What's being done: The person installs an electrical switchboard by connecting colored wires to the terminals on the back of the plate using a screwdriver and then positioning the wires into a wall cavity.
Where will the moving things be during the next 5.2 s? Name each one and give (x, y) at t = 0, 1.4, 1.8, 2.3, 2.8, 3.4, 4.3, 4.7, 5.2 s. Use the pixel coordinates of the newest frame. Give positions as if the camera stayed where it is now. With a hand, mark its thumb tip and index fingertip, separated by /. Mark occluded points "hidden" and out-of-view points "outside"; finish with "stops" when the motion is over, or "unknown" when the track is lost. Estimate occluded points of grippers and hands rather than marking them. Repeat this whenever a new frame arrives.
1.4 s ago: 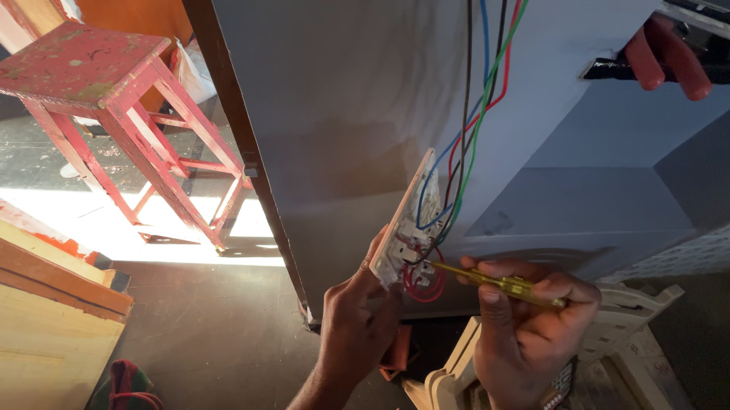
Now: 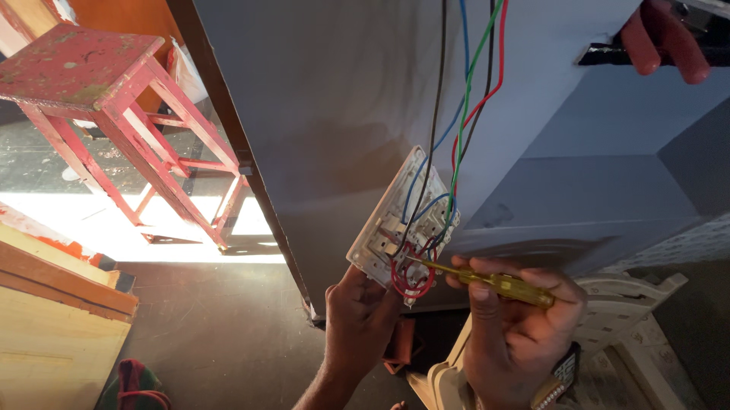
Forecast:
yellow tester screwdriver: (493, 282) (489, 289) (491, 289) (493, 284) (498, 283) (547, 279) (533, 270) (534, 270) (524, 267)
bunch of colored wires: (465, 97) (466, 101) (474, 101) (471, 102) (465, 99) (449, 93) (440, 99) stops
right hand: (478, 285)/(525, 270) (477, 289)/(521, 283) (475, 289)/(522, 284) (479, 287)/(525, 277) (484, 285)/(527, 274) (528, 280)/(583, 275) (521, 268)/(559, 258) (524, 270)/(566, 259) (513, 267)/(553, 260)

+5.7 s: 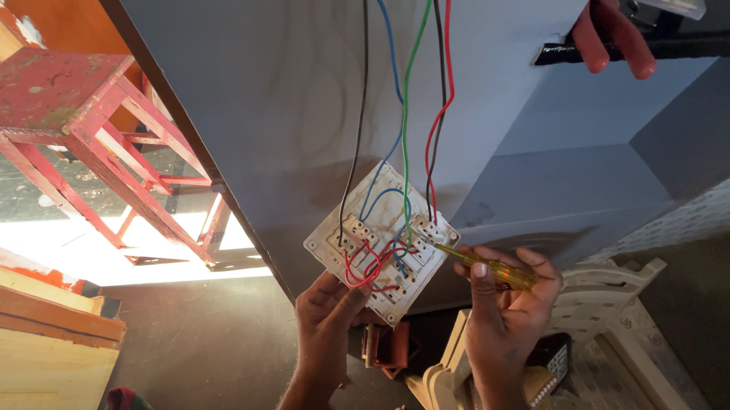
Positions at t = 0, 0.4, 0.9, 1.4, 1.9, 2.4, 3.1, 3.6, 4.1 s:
white switchboard plate: (382, 241) (379, 245) (370, 244) (368, 242) (366, 250) (366, 243) (367, 252) (362, 253) (364, 262)
yellow tester screwdriver: (490, 266) (484, 270) (470, 281) (457, 294) (456, 304) (460, 284) (463, 290) (460, 305) (468, 296)
bunch of colored wires: (407, 102) (403, 103) (402, 93) (405, 65) (411, 71) (392, 69) (402, 77) (391, 83) (389, 76)
left hand: (363, 284)/(371, 268) (358, 286)/(367, 269) (329, 279)/(347, 262) (315, 262)/(332, 250) (314, 262)/(331, 253) (315, 256)/(336, 251) (314, 268)/(331, 256) (303, 267)/(323, 253) (304, 277)/(327, 266)
right hand: (481, 267)/(518, 252) (475, 273)/(511, 253) (463, 285)/(499, 267) (447, 291)/(483, 285) (449, 304)/(486, 302) (448, 280)/(484, 275) (454, 288)/(491, 283) (451, 304)/(486, 305) (460, 293)/(493, 287)

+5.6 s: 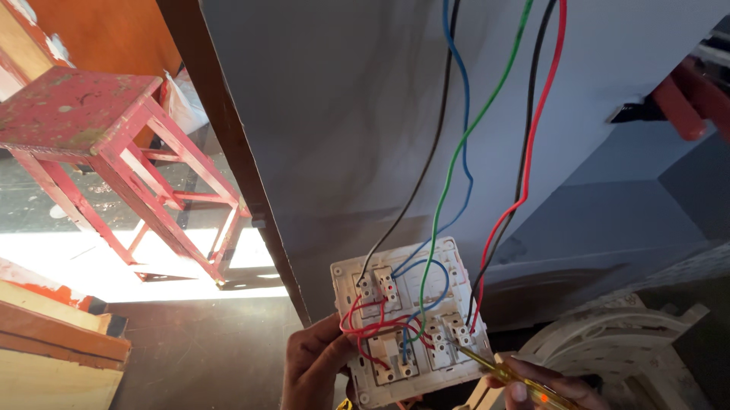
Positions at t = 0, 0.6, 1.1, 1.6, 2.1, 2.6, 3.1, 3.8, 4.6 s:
white switchboard plate: (411, 321) (417, 306) (396, 248) hidden hidden hidden hidden hidden (449, 297)
yellow tester screwdriver: (519, 382) (503, 358) (535, 269) (592, 113) outside outside outside outside outside
bunch of colored wires: (473, 148) (485, 120) (472, 32) (472, 32) outside (470, 5) (468, 4) (469, 19) (497, 17)
right hand: (527, 384)/(516, 359) (524, 353)/(514, 332) unknown

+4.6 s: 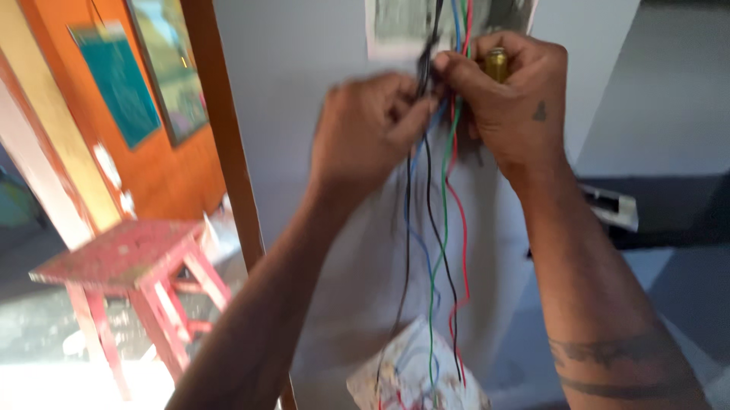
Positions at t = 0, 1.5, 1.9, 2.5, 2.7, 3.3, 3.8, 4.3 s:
white switchboard plate: (417, 374) hidden (411, 367) (421, 388) (422, 387) (410, 384) (406, 374) (422, 374)
yellow tester screwdriver: (496, 66) hidden hidden (500, 156) (501, 156) (495, 221) (474, 288) (476, 291)
bunch of colored wires: (436, 194) hidden (464, 244) (460, 224) (459, 223) (444, 194) (439, 192) (442, 184)
left hand: (429, 106)/(422, 104) outside outside (434, 255)/(424, 234) (429, 216)/(414, 202) (426, 202)/(439, 182) (428, 208)/(435, 182) (433, 269)/(420, 254)

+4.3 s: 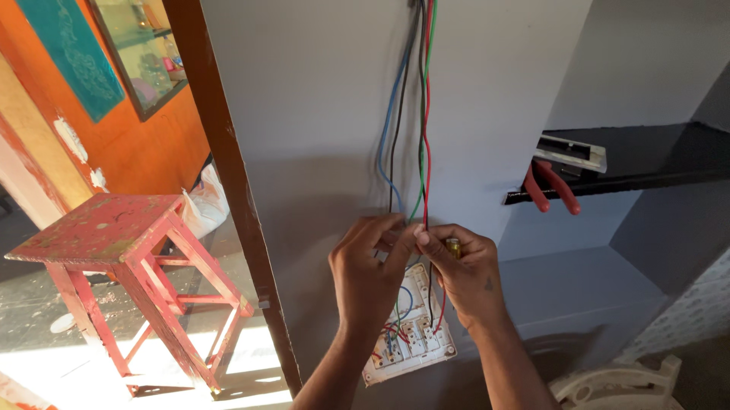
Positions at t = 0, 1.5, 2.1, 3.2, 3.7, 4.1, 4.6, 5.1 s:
white switchboard plate: (408, 328) (397, 330) (404, 335) (401, 322) (397, 325) (398, 313) (401, 311) (396, 329)
yellow tester screwdriver: (453, 247) (464, 255) (459, 260) (452, 253) (452, 256) (456, 260) (480, 318) (478, 347)
bunch of colored wires: (415, 148) (403, 162) (408, 159) (409, 163) (407, 165) (413, 153) (417, 166) (416, 196)
left hand: (410, 227)/(398, 215) (382, 240)/(381, 230) (405, 247)/(396, 245) (368, 264)/(364, 253) (367, 253)/(363, 246) (367, 244)/(362, 234) (337, 296)/(332, 298) (347, 339)/(362, 361)
right hand: (421, 236)/(416, 242) (439, 237)/(427, 242) (432, 244)/(424, 244) (421, 244)/(422, 242) (424, 247)/(426, 251) (425, 251)/(430, 255) (461, 299)/(456, 299) (454, 330)/(445, 339)

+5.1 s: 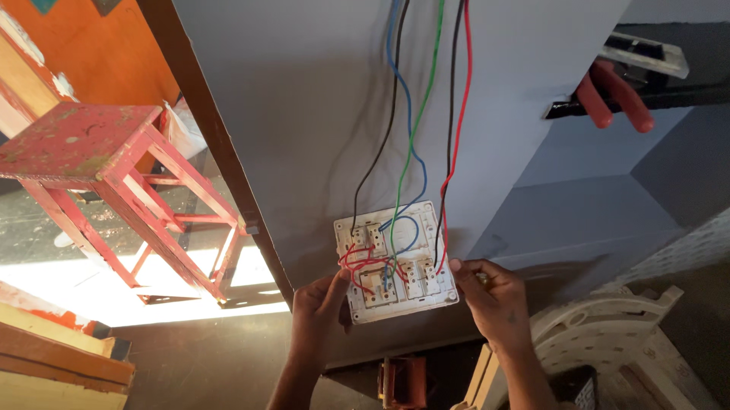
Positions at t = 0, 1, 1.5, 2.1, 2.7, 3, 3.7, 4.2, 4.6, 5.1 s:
yellow tester screwdriver: (482, 280) (482, 283) (482, 282) (480, 281) (477, 284) (476, 285) (476, 284) (529, 303) (465, 300) (453, 295)
bunch of colored wires: (422, 114) (426, 99) (423, 99) (424, 96) (419, 102) (420, 105) (425, 102) (425, 105) stops
left hand: (344, 272)/(360, 293) (346, 271)/(362, 300) (344, 270)/(355, 305) (346, 272)/(363, 298) (343, 272)/(368, 279) (342, 272)/(368, 284) (343, 271)/(372, 287) (343, 273)/(370, 289) (346, 274)/(374, 287) (349, 273)/(376, 287)
right hand: (458, 263)/(448, 272) (456, 269)/(449, 280) (456, 268)/(448, 279) (454, 271)/(448, 255) (452, 267)/(442, 252) (451, 268)/(441, 252) (452, 266)/(442, 251) (511, 306)/(527, 268) (460, 298)/(497, 275) (445, 292)/(470, 259)

